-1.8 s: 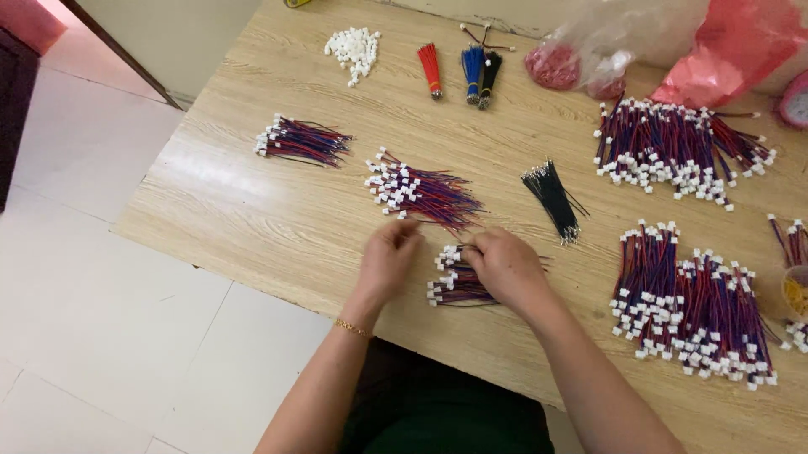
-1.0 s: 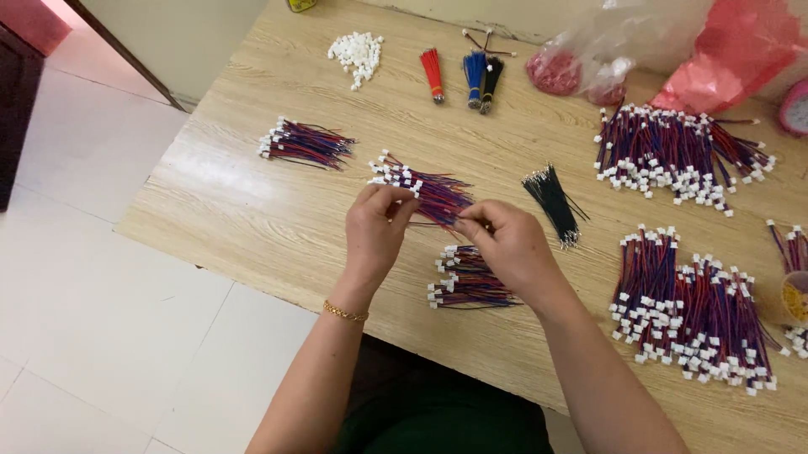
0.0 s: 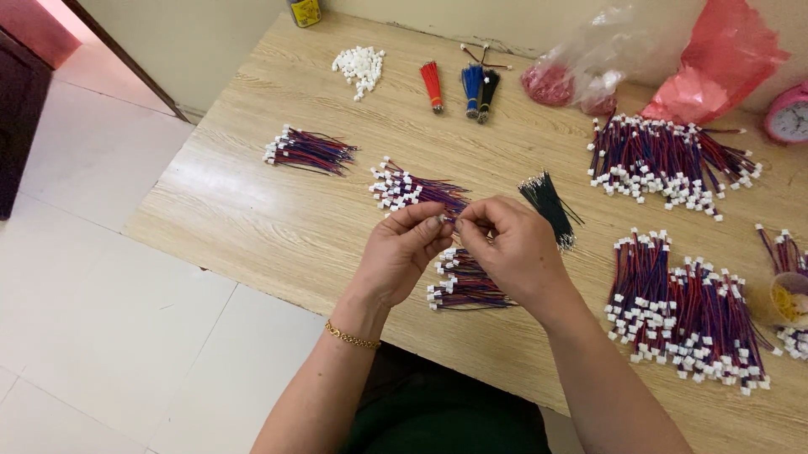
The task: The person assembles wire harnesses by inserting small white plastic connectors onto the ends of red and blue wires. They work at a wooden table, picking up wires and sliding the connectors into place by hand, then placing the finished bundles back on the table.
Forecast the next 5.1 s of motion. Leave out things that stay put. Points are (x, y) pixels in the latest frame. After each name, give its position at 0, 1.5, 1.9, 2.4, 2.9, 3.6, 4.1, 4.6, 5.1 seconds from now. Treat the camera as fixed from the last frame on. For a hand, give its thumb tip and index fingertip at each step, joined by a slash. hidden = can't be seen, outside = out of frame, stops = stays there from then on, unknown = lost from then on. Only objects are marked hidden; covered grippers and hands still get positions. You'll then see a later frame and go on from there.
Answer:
small bunch of black wires: hidden (536, 190) (538, 183) (562, 168) (609, 165) (548, 197) (493, 225) (491, 224) (486, 223)
wire harness with white connector: (452, 222) (418, 225) (412, 208) (437, 199) (446, 232) (476, 236) (463, 230) stops
left hand: (437, 222)/(440, 209) (402, 234)/(397, 225) (392, 213)/(393, 200) (408, 210)/(410, 199) (426, 231)/(435, 224) (444, 223)/(451, 229) (453, 232)/(459, 224) (435, 224)/(441, 209) (441, 225)/(444, 214)
right hand: (459, 220)/(460, 221) (523, 208)/(535, 203) (535, 195)/(536, 200) (570, 173)/(565, 166) (621, 150)/(615, 146) (558, 187)/(543, 186) (466, 229)/(466, 226) (468, 223)/(462, 219) (470, 224)/(470, 219)

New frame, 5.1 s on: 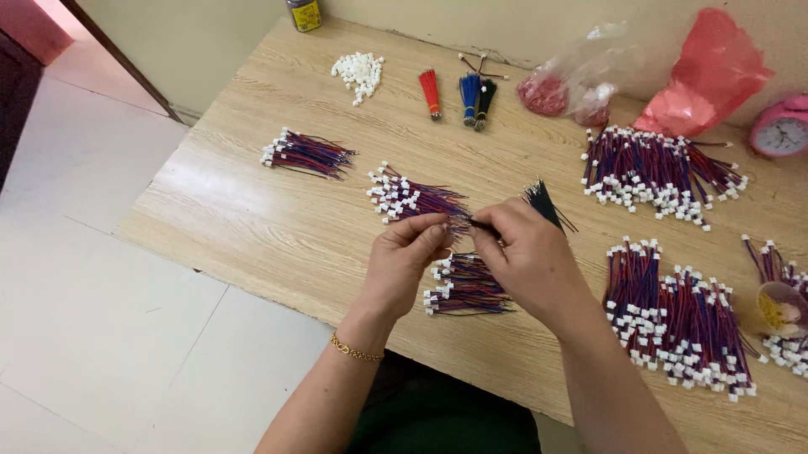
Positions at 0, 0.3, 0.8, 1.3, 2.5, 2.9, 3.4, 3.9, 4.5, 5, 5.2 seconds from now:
bundle of red, blue and black wires with white connectors: (465, 285) (465, 285) (465, 285) (465, 285) (465, 285) (465, 285) (465, 285) (474, 282) (326, 254) (285, 190) (275, 190)
small bunch of black wires: (487, 228) (485, 233) (485, 232) (480, 238) (490, 245) (485, 246) (530, 252) (526, 260) (520, 269) (523, 267) (517, 263)
wire harness with white connector: (460, 230) (456, 233) (458, 232) (459, 235) (468, 239) (464, 242) (468, 258) hidden hidden hidden hidden
left hand: (440, 230)/(443, 219) (438, 231)/(444, 221) (440, 234)/(446, 223) (442, 235)/(449, 227) (455, 240)/(459, 231) (458, 244)/(461, 240) (434, 273)/(437, 263) (469, 317)/(475, 271) (311, 266)/(328, 249) (271, 196)/(280, 179) (386, 213)/(390, 172)
right hand: (472, 229)/(472, 223) (467, 232)/(467, 228) (466, 230)/(469, 227) (466, 238)/(469, 234) (467, 246)/(476, 240) (465, 245)/(469, 249) (512, 252)/(517, 254) (510, 257)/(515, 261) (504, 268)/(506, 271) (506, 266)/(510, 279) (501, 265)/(505, 256)

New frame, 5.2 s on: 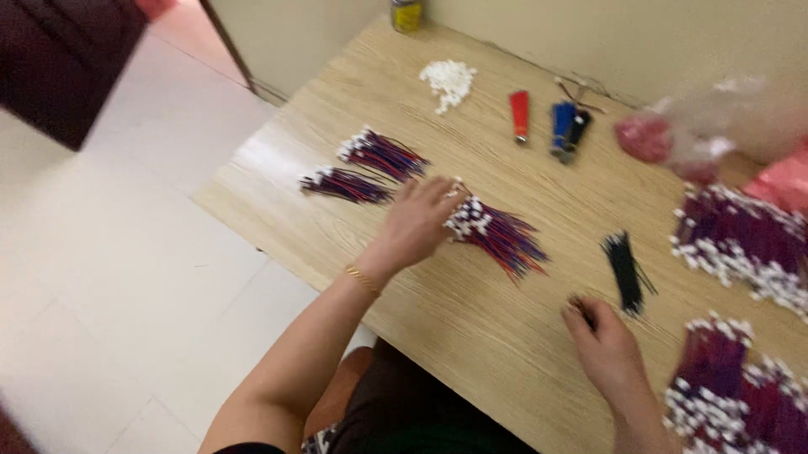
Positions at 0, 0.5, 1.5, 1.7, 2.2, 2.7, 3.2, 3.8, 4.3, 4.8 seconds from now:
pile of red and blue wires with white connectors: (491, 228) (494, 245) (520, 277) stops
small bunch of black wires: (586, 314) (580, 319) (593, 325) (596, 306) (583, 302) (586, 310) (576, 313) (567, 308) (516, 333) (561, 311)
wire harness with white connector: hidden hidden hidden (537, 274) (540, 279) (549, 301) (541, 304) (544, 300) (514, 342) (537, 362)
left hand: (455, 232)/(469, 191) (519, 272)/(519, 234) (504, 287)/(505, 279) (501, 274)/(505, 267) (506, 276)/(509, 253) (513, 280)/(521, 279) (511, 271)/(523, 285) (519, 279)/(521, 290) (474, 295)/(476, 285) (498, 276)/(499, 270)
right hand: (568, 312)/(572, 303) (568, 315)/(573, 306) (567, 319)/(568, 313) (567, 301)/(566, 294) (554, 297)/(553, 291) (562, 301)/(562, 297) (547, 299)/(551, 298) (544, 302)/(548, 302) (511, 338)/(517, 337) (551, 308)/(545, 300)

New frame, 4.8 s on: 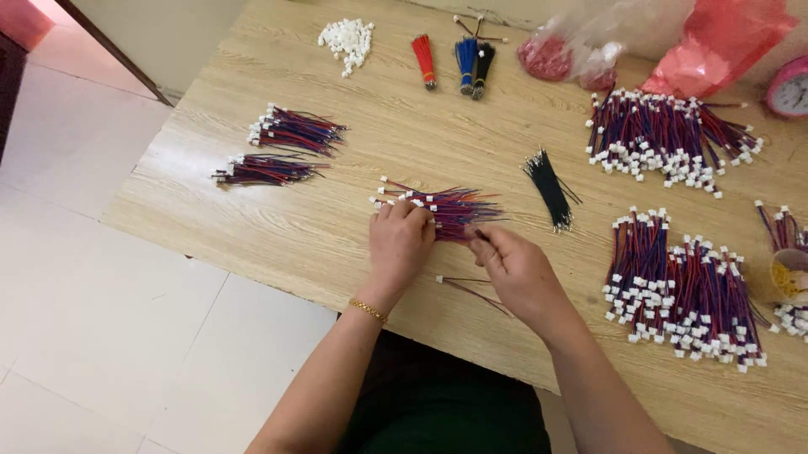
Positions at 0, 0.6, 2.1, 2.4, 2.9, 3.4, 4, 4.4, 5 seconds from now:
small bunch of black wires: (484, 237) (480, 230) (481, 228) (478, 230) (463, 249) (500, 220) (494, 234) (493, 232) (481, 231)
wire harness with white connector: (442, 228) (456, 219) (453, 226) (455, 228) (447, 244) (458, 275) stops
left hand: (431, 223)/(430, 217) (449, 222)/(450, 208) (435, 223)/(443, 213) (440, 228)/(447, 218) (437, 250)/(441, 242) (425, 236)/(423, 224) (427, 227)/(426, 228) (433, 225)/(438, 210) (445, 227)/(446, 215)
right hand: (472, 236)/(469, 231) (456, 229)/(451, 225) (455, 228)/(463, 226) (456, 232)/(462, 227) (451, 250)/(452, 245) (492, 224)/(489, 228) (470, 230)/(470, 225) (468, 229)/(465, 223) (457, 229)/(454, 228)

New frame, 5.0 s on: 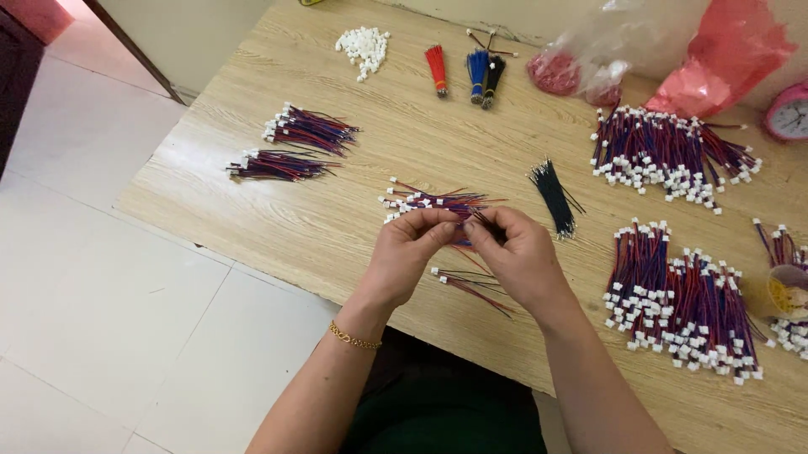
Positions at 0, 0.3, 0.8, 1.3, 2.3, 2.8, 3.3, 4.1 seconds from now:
small bunch of black wires: (492, 230) (490, 226) (484, 226) (479, 244) (499, 221) (499, 227) (495, 226) (490, 225)
wire harness with white connector: (463, 222) (457, 221) (456, 223) (463, 245) (479, 268) stops
wire harness with white connector: hidden hidden hidden hidden (473, 198) (467, 217) stops
left hand: (456, 226)/(458, 214) (446, 220)/(450, 205) (442, 223)/(446, 210) (430, 225)/(434, 215) (449, 213)/(455, 202) (453, 217)/(457, 213) (451, 223)/(456, 214) (459, 227)/(463, 215)
right hand: (469, 226)/(466, 226) (465, 222)/(465, 217) (461, 221)/(464, 221) (464, 249)/(468, 248) (478, 213)/(474, 215) (473, 218)/(470, 219) (475, 218)/(476, 215) (471, 226)/(477, 225)

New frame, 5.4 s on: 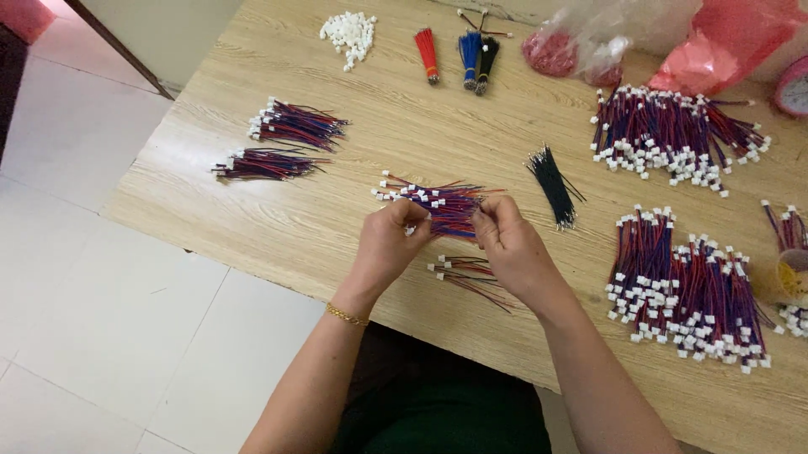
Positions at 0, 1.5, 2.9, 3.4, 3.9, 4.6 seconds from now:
wire harness with white connector: (448, 221) (460, 222) (460, 228) (462, 230) (453, 244) (470, 260)
left hand: (428, 226)/(424, 218) (444, 224)/(448, 212) (447, 227)/(452, 216) (451, 231)/(452, 221) (435, 244)/(441, 233) (419, 229)/(411, 209)
right hand: (478, 215)/(477, 219) (468, 223)/(471, 223) (463, 229)/(468, 234) (469, 231)/(473, 235) (456, 244)/(458, 245) (474, 230)/(474, 229)

